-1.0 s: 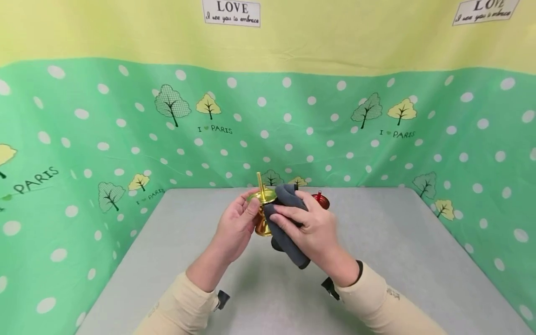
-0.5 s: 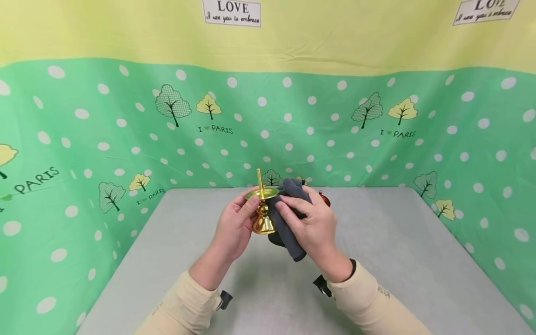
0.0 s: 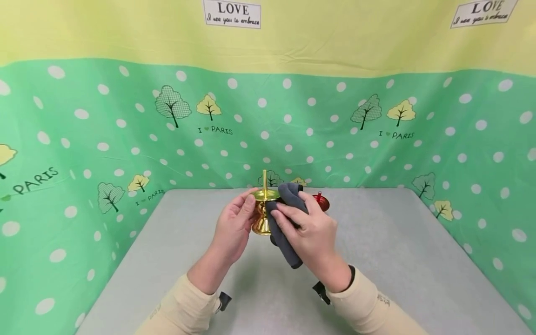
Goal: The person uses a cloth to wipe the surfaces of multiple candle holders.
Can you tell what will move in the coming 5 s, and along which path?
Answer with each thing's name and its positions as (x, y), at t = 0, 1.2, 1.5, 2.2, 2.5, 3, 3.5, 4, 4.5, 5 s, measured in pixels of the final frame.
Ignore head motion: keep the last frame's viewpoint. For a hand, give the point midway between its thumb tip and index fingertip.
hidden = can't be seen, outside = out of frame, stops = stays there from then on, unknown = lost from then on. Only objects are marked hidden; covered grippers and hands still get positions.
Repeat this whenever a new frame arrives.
dark gray cloth: (286, 226) (289, 226) (287, 228) (292, 224) (284, 235) (291, 228) (287, 230) (294, 244) (283, 244) (288, 221)
right hand: (273, 211) (276, 209) (272, 212) (275, 211) (271, 223) (274, 217) (272, 216) (280, 218) (274, 227) (277, 229)

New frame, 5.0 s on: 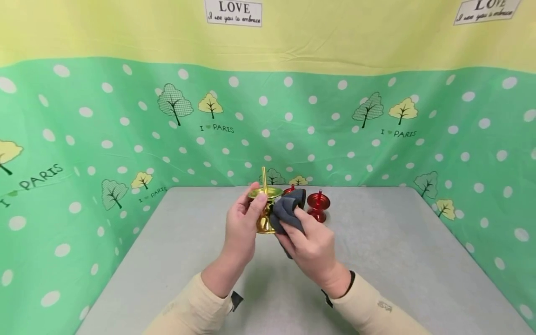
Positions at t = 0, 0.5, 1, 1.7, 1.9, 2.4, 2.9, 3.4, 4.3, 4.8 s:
gold candle holder: (266, 207) (265, 205) (267, 206) (268, 203) (269, 206) (275, 221) (270, 210) (264, 208) (261, 209) (260, 226)
dark gray cloth: (287, 219) (284, 218) (289, 229) (297, 230) (298, 233) (303, 249) (295, 242) (293, 241) (286, 220) (307, 266)
left hand: (259, 190) (263, 192) (267, 193) (261, 190) (261, 189) (268, 197) (261, 194) (251, 188) (259, 196) (256, 216)
right hand: (276, 226) (266, 229) (272, 226) (281, 213) (282, 213) (280, 223) (281, 227) (282, 228) (271, 231) (281, 255)

